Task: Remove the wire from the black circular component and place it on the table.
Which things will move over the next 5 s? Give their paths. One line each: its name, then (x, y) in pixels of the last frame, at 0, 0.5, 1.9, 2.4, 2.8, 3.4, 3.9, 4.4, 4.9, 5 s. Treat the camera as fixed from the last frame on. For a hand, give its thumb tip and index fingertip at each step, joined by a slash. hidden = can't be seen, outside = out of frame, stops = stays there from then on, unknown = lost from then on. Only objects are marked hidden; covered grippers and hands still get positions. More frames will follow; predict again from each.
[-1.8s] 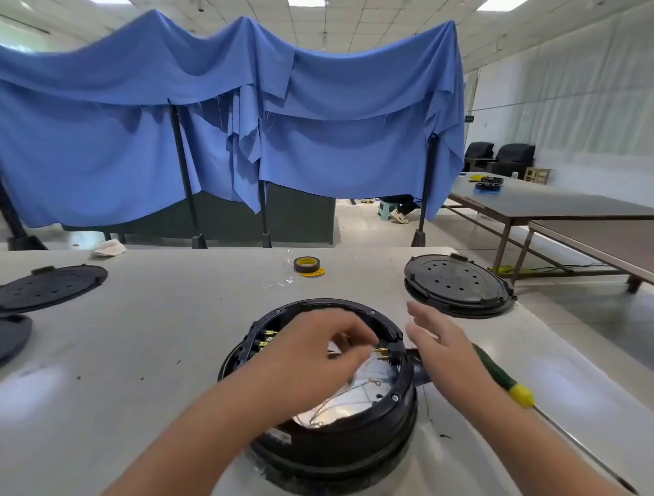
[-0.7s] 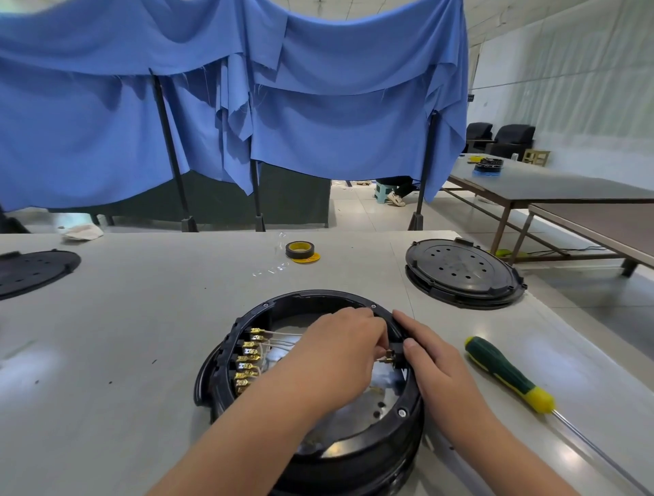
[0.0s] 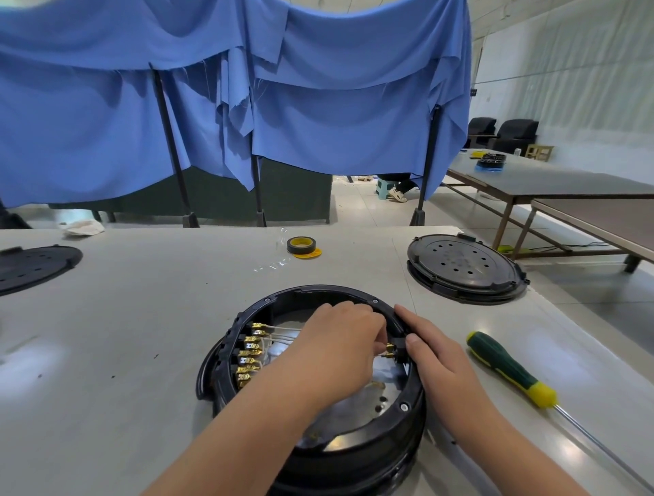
short white wire with brass terminals: (387, 347) (371, 338) (406, 282) (392, 297) stops
short white wire with brass terminals: hidden hidden (378, 346) (380, 346) (380, 347) (384, 349) (387, 349) (367, 367) (361, 311) (361, 303)
left hand: (388, 331)/(387, 332) (369, 317)/(370, 322) (375, 341)/(389, 332) (375, 342)/(389, 336) (375, 340)/(389, 336) (387, 336)/(387, 342) (382, 337)/(383, 347) (373, 335)/(374, 341) (364, 262)/(368, 261) (356, 256)/(358, 255)
right hand: (405, 335)/(392, 303) (407, 334)/(391, 303) (411, 300)/(410, 298) (405, 300)/(401, 295) (391, 317)/(380, 297) (395, 323)/(383, 301) (396, 323)/(383, 301) (394, 320)/(381, 298) (381, 315)/(374, 315) (368, 326)/(364, 326)

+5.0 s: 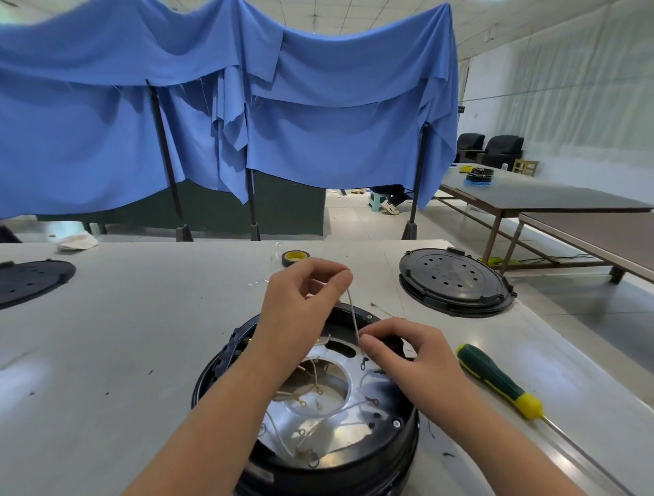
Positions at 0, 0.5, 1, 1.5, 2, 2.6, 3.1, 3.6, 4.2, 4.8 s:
black circular housing with metal plate: (309, 399) (309, 399) (309, 399) (309, 399) (309, 399) (309, 399) (317, 406) (334, 410) (340, 411) (342, 413)
short white wire with brass terminals: (354, 317) (396, 285) (383, 306) (375, 303) (375, 303) (375, 303) (375, 303) (375, 303) hidden hidden
short white wire with brass terminals: hidden hidden (371, 369) (373, 369) (377, 370) (376, 371) (316, 369) (304, 350) (277, 352) (274, 354)
left hand: (348, 272)/(350, 271) (363, 304)/(370, 318) (384, 367)/(384, 367) (385, 369)/(384, 370) (379, 369)/(372, 378) (386, 373)/(381, 381) (342, 333)/(342, 335) (251, 336)/(278, 329) (255, 340)/(271, 317) (255, 342)/(276, 320)
right hand: (360, 340)/(356, 340) (405, 301)/(402, 304) (396, 315)/(394, 318) (383, 314)/(374, 313) (384, 339)/(372, 309) (383, 337)/(373, 308) (383, 334)/(369, 310) (394, 334)/(374, 310) (263, 356)/(259, 352) (266, 352)/(262, 353)

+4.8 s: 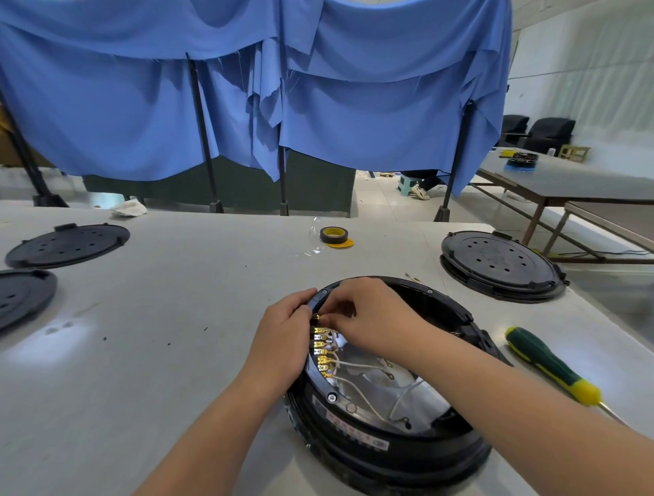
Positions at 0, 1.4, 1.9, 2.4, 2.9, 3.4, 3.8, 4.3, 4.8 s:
black circular housing with metal plate: (393, 380) (395, 375) (397, 367) (394, 373) (392, 385) stops
short white wire with brass terminals: (325, 320) (432, 236) (418, 281) (425, 283) hidden hidden hidden hidden hidden
short white wire with brass terminals: hidden hidden hidden hidden (342, 337) (330, 340) stops
right hand: (318, 318)/(313, 319) (395, 192)/(398, 196) (401, 275)/(407, 279) (397, 258)/(398, 260) (324, 307)/(321, 315) (312, 332)/(311, 330) (313, 332)/(311, 333) (314, 332)/(314, 336) (316, 332)/(315, 338)

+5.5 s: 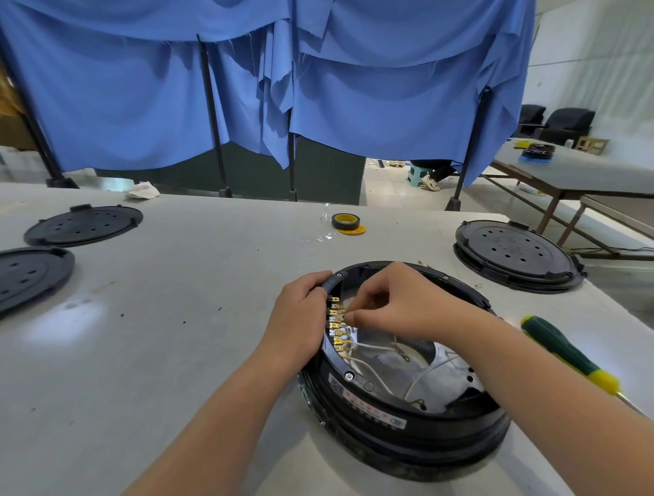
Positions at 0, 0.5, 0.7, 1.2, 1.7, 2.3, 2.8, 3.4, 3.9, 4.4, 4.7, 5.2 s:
black circular housing with metal plate: (406, 368) (408, 367) (411, 364) (415, 353) (410, 361) (410, 369) (409, 369) (408, 369) (408, 369) (413, 361) (416, 357) (412, 365)
short white wire with brass terminals: (358, 321) (407, 248) (443, 255) (425, 260) (440, 266) (440, 266) (440, 266) (440, 266) (440, 266) hidden hidden hidden
short white wire with brass terminals: hidden hidden hidden hidden hidden (347, 330) (346, 330) (348, 330) (376, 308) (439, 265) (435, 265) (434, 264)
right hand: (341, 315)/(344, 321) (376, 244)/(377, 246) (412, 240)/(418, 242) (411, 265)/(420, 267) (402, 234)/(398, 232) (329, 331)/(330, 328) (327, 328)/(327, 330) (334, 328)/(333, 334) (344, 313)/(342, 310) (432, 260)/(429, 257) (424, 260)/(423, 255) (383, 246)/(375, 243)

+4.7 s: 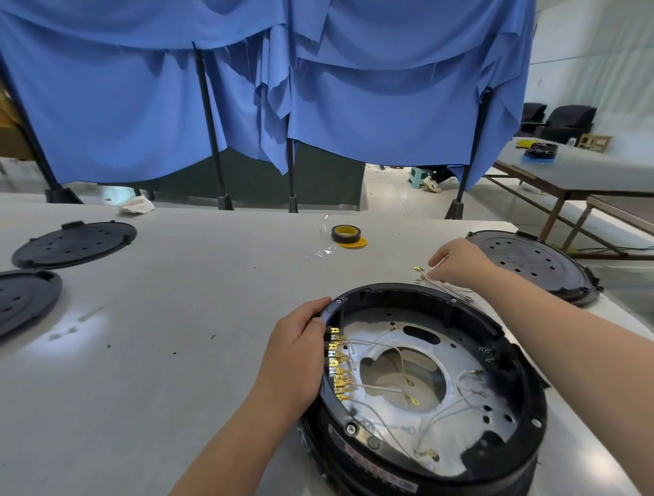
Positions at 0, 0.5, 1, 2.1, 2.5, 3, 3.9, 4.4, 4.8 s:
black circular housing with metal plate: (424, 394) (420, 401) (418, 407) (421, 406) (420, 408) (418, 406) (423, 400) (420, 405) (417, 408)
short white wire with brass terminals: (380, 389) (380, 389) (351, 378) (348, 381) (356, 378) (434, 275) (439, 281) (444, 286) hidden
right hand: (429, 277)/(428, 270) (385, 268)/(376, 265) (336, 389)/(336, 390) (335, 388)/(348, 401) (335, 390)/(341, 386) (389, 285)/(391, 287) (419, 272)/(419, 258) (388, 228)/(383, 221) (337, 331)/(335, 330)

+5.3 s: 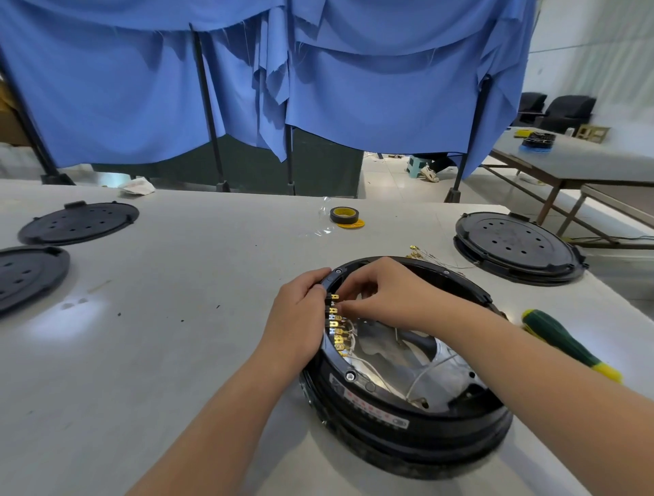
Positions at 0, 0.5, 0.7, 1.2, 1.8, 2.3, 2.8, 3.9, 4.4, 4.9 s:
left hand: (319, 284)/(334, 265) (318, 286)/(346, 271) (318, 285)/(339, 267) (318, 288)/(338, 268) (318, 285)/(333, 266) (318, 287)/(335, 269) stops
right hand: (331, 306)/(331, 306) (333, 305)/(335, 307) (336, 304)/(337, 305) (339, 306)/(342, 308) (338, 318)/(344, 321) (337, 319)/(338, 316) (330, 333)/(333, 336) (348, 342)/(333, 331) (343, 354)/(337, 342) (338, 352)/(336, 354)

